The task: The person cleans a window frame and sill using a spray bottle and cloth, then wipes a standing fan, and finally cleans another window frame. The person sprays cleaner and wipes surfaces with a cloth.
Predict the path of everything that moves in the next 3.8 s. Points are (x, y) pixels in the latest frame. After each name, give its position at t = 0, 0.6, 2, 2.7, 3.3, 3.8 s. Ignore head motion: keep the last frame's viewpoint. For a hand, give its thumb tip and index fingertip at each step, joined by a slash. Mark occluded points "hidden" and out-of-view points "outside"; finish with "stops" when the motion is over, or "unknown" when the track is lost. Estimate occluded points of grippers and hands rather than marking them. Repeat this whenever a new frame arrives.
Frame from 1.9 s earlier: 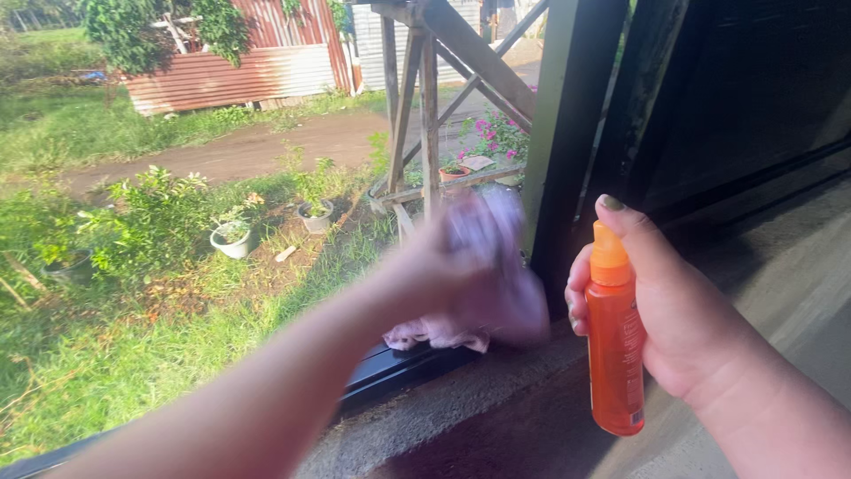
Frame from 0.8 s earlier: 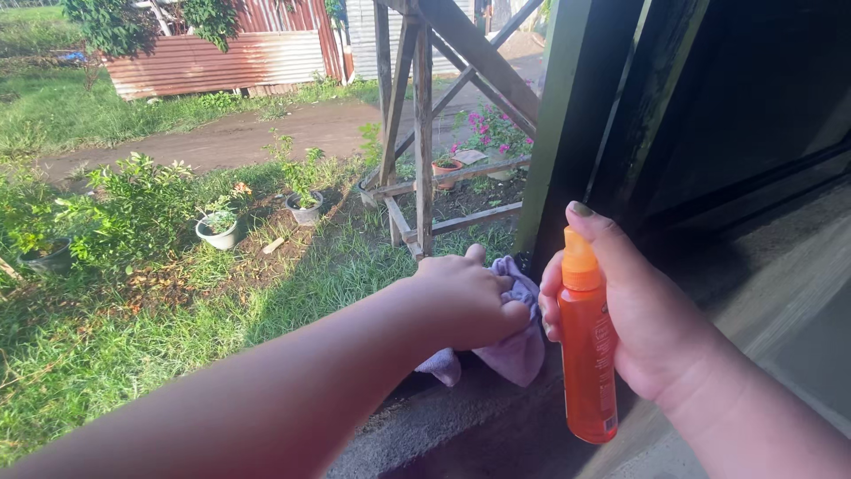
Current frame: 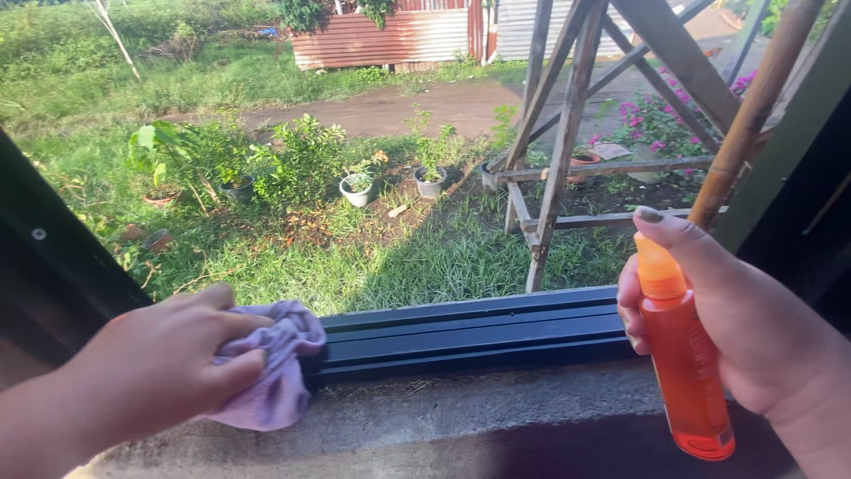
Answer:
purple cloth: (273, 366) (431, 294) (396, 339) (423, 332) (358, 244) (259, 329)
orange spray bottle: (683, 353) (684, 321) (614, 264) (555, 255) (553, 267) (580, 272)
left hand: (263, 358)/(260, 354) (615, 323)/(547, 291) (394, 329)/(352, 339) (421, 335)/(391, 315) (349, 191)/(334, 192) (276, 335)/(223, 304)
right hand: (654, 228)/(636, 297) (679, 183)/(646, 273) (607, 129)/(583, 193) (551, 110)/(523, 206) (566, 115)/(531, 195) (599, 112)/(558, 206)

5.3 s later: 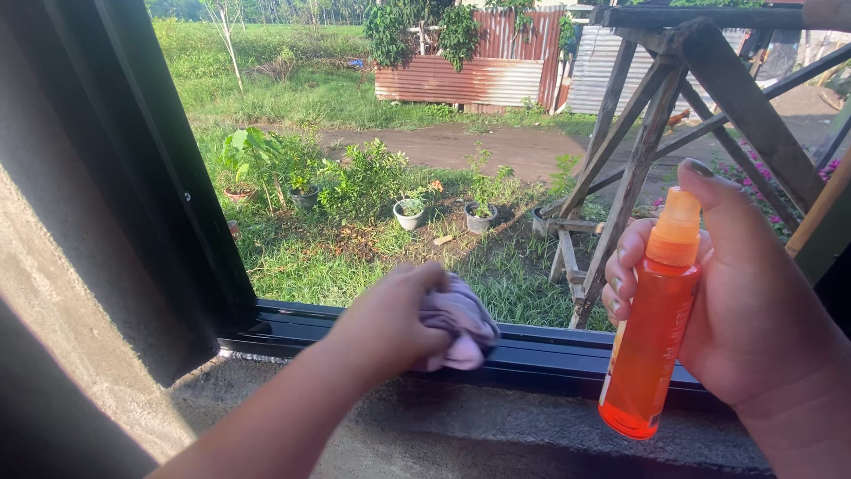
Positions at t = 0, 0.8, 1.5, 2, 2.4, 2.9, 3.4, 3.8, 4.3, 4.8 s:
purple cloth: (459, 323) (334, 320) (126, 328) (213, 348) (269, 350) (159, 355) (141, 364) (200, 385) (181, 327) (75, 142)
orange spray bottle: (654, 319) (631, 324) (376, 328) (377, 317) (413, 296) (444, 317) (438, 322) (442, 335) (453, 329) (452, 322)
left hand: (444, 346)/(436, 294) (317, 336)/(347, 286) (118, 357)/(116, 300) (186, 375)/(226, 312) (248, 385)/(255, 360) (246, 379)/(233, 337) (243, 376)/(234, 347) (324, 382)/(311, 355) (175, 247)/(222, 258) (19, 47)/(62, 65)
right hand: (689, 172)/(637, 252) (654, 173)/(612, 255) (291, 310)/(359, 329) (285, 282)/(346, 313) (333, 228)/(359, 278) (360, 235)/(389, 298) (364, 234)/(386, 296) (365, 240)/(386, 304) (391, 230)/(403, 295) (393, 225)/(405, 287)

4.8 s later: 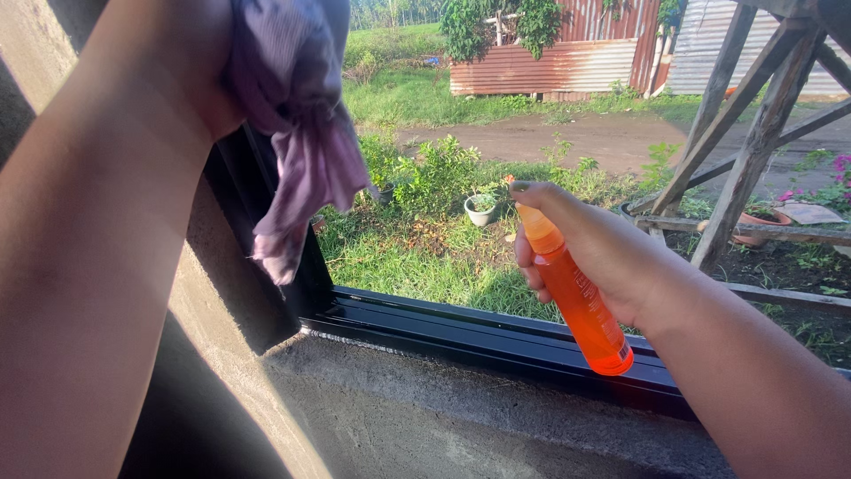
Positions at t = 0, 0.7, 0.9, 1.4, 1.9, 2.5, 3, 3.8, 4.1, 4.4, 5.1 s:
purple cloth: (299, 113) (522, 370) (522, 370) (576, 342) (546, 349) (490, 326) (474, 332) (462, 332) (473, 338) (480, 322) (596, 354)
orange spray bottle: (573, 290) (511, 267) (469, 287) (379, 353) (367, 354) (315, 361) (313, 359) (315, 361) (292, 364) (312, 367) (391, 385)
left hand: (254, 44)/(268, 58) (463, 273)/(483, 254) (499, 314)/(505, 296) (413, 355)/(401, 360) (399, 357)/(392, 361) (352, 347)/(342, 347) (348, 344)/(334, 345) (343, 340)/(339, 343) (291, 305)/(322, 333) (329, 291)/(342, 297) (422, 264)/(425, 340)
right hand: (522, 196)/(527, 255) (515, 161)/(481, 201) (469, 219)/(439, 212) (526, 242)/(526, 249) (437, 313)/(416, 313) (389, 288)/(381, 293) (383, 291)/(371, 291) (371, 287)/(371, 291) (378, 292)/(375, 294) (411, 249)/(408, 248) (517, 276)/(497, 268)

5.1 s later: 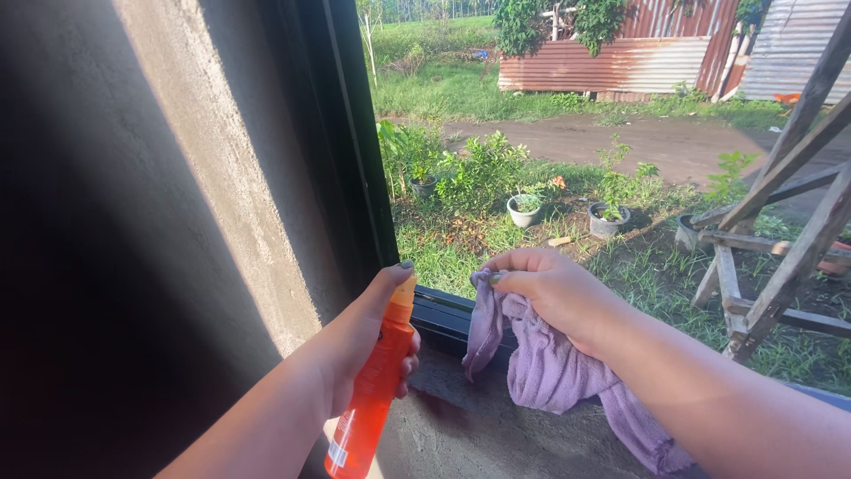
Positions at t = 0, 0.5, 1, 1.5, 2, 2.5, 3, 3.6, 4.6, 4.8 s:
purple cloth: (558, 362) (556, 375) (543, 364) (548, 355) (568, 342) (541, 346) (541, 342) (559, 336) (561, 327) (563, 329)
orange spray bottle: (375, 379) (344, 393) (350, 413) (364, 411) (383, 392) (386, 385) (385, 383) (391, 374) (411, 361) (434, 350)
left hand: (409, 272)/(409, 341) (395, 289)/(383, 351) (388, 298)/(387, 373) (366, 286)/(388, 353) (393, 273)/(412, 340) (397, 274)/(414, 336) (393, 270)/(411, 331) (405, 265)/(418, 322) (426, 254)/(438, 310) (460, 238)/(473, 311)
right hand: (496, 287)/(480, 278) (488, 293)/(473, 286) (456, 286)/(450, 274) (449, 309)/(438, 307) (471, 304)/(452, 299) (446, 294)/(437, 296) (448, 296)/(437, 291) (465, 297)/(460, 285) (503, 290)/(495, 260) (541, 295)/(527, 260)

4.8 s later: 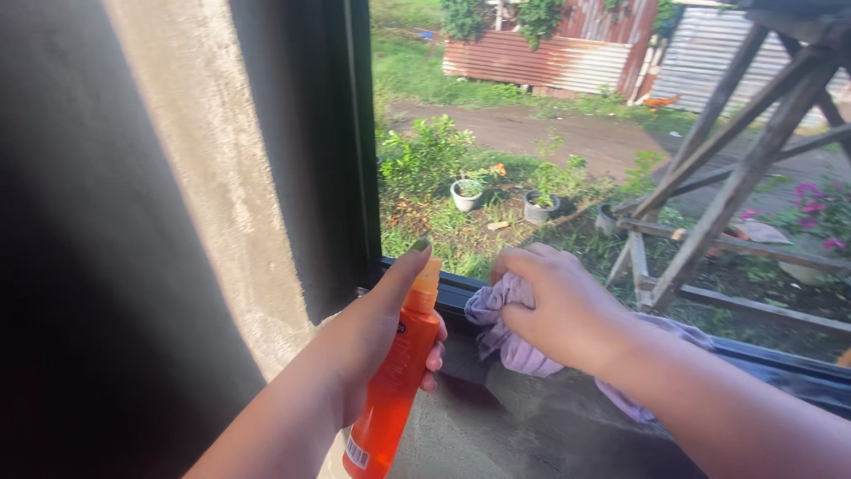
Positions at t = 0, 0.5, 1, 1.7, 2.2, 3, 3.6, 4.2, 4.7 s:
purple cloth: (532, 343) outside outside outside outside outside outside outside outside
orange spray bottle: (396, 373) (623, 321) outside outside outside outside outside outside outside
left hand: (427, 248)/(439, 327) (654, 166)/(677, 258) outside outside outside outside outside outside outside
right hand: (510, 307)/(497, 269) outside outside outside outside outside outside outside unknown

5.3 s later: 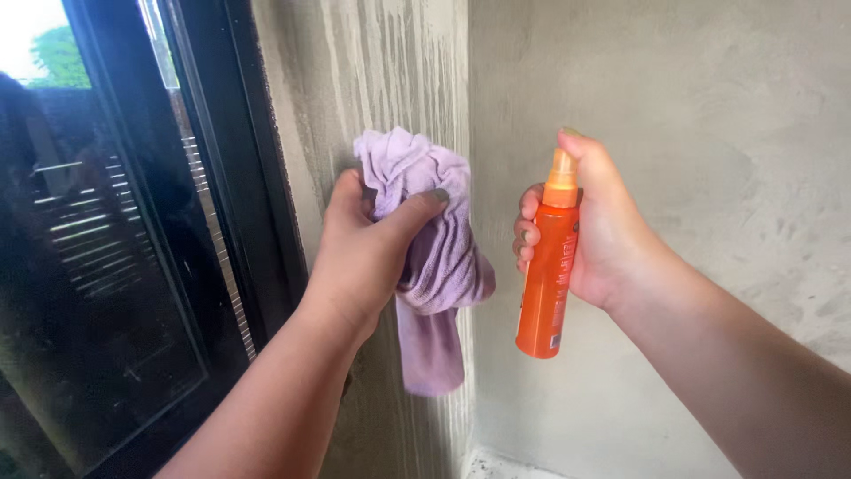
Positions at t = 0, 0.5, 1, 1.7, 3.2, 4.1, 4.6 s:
purple cloth: (428, 246) (438, 258) (399, 298) (407, 350) (251, 415) (498, 330) (758, 322)
orange spray bottle: (549, 257) (559, 254) (529, 290) (473, 337) (379, 370) (618, 332) outside
left hand: (436, 197)/(408, 172) (442, 210)/(417, 193) (396, 240)/(380, 226) (373, 271)/(432, 295) (151, 321)/(250, 318) (450, 241)/(507, 256) (731, 214)/(792, 261)
right hand: (568, 136)/(539, 212) (576, 135)/(546, 210) (535, 168)/(515, 245) (464, 207)/(444, 292) (346, 249)/(345, 325) (628, 200)/(602, 280) outside

